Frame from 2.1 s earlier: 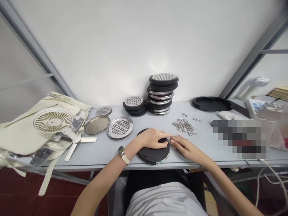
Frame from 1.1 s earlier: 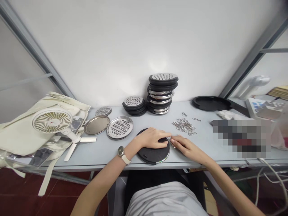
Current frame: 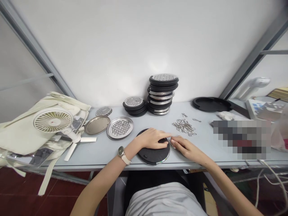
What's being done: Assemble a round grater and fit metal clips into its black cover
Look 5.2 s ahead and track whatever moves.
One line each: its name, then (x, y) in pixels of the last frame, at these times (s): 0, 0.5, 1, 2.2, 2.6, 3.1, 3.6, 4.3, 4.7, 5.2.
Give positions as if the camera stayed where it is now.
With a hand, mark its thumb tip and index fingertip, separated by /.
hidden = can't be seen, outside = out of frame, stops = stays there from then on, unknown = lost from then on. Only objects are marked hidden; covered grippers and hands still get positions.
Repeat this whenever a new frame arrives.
right hand: (172, 141)/(171, 147) (171, 142)/(171, 149) (171, 142)/(170, 148) (171, 143)/(176, 150) (171, 143)/(178, 150) (171, 142)/(178, 151) (171, 141)/(170, 147) (171, 142)/(173, 150) (171, 143)/(175, 150) (172, 142)/(178, 150)

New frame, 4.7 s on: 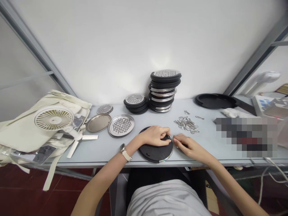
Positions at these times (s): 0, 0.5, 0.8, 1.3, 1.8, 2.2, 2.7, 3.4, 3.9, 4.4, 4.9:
right hand: (173, 140)/(177, 148) (174, 140)/(180, 148) (174, 140)/(182, 148) (177, 141)/(184, 148) (173, 140)/(175, 147) (174, 140)/(177, 148) (174, 142)/(178, 149) (176, 142)/(181, 150) (176, 142)/(182, 150) (172, 139)/(173, 145) (173, 141)/(177, 148)

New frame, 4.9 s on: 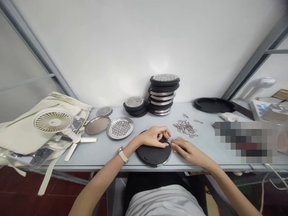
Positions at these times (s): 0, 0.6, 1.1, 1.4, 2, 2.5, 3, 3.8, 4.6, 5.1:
left hand: (167, 146)/(170, 138) (167, 146)/(170, 140) (166, 146)/(165, 141) (167, 146)/(165, 141) (168, 148)/(166, 140) (167, 146)/(165, 141) (167, 146)/(164, 140) (167, 147)/(166, 141) stops
right hand: (172, 145)/(176, 152) (172, 145)/(173, 152) (171, 144)/(173, 151) (171, 142)/(172, 150) (170, 143)/(170, 150) (171, 143)/(171, 150) (170, 142)/(174, 152) (170, 144)/(172, 152) (172, 145)/(177, 153) (172, 145)/(177, 153)

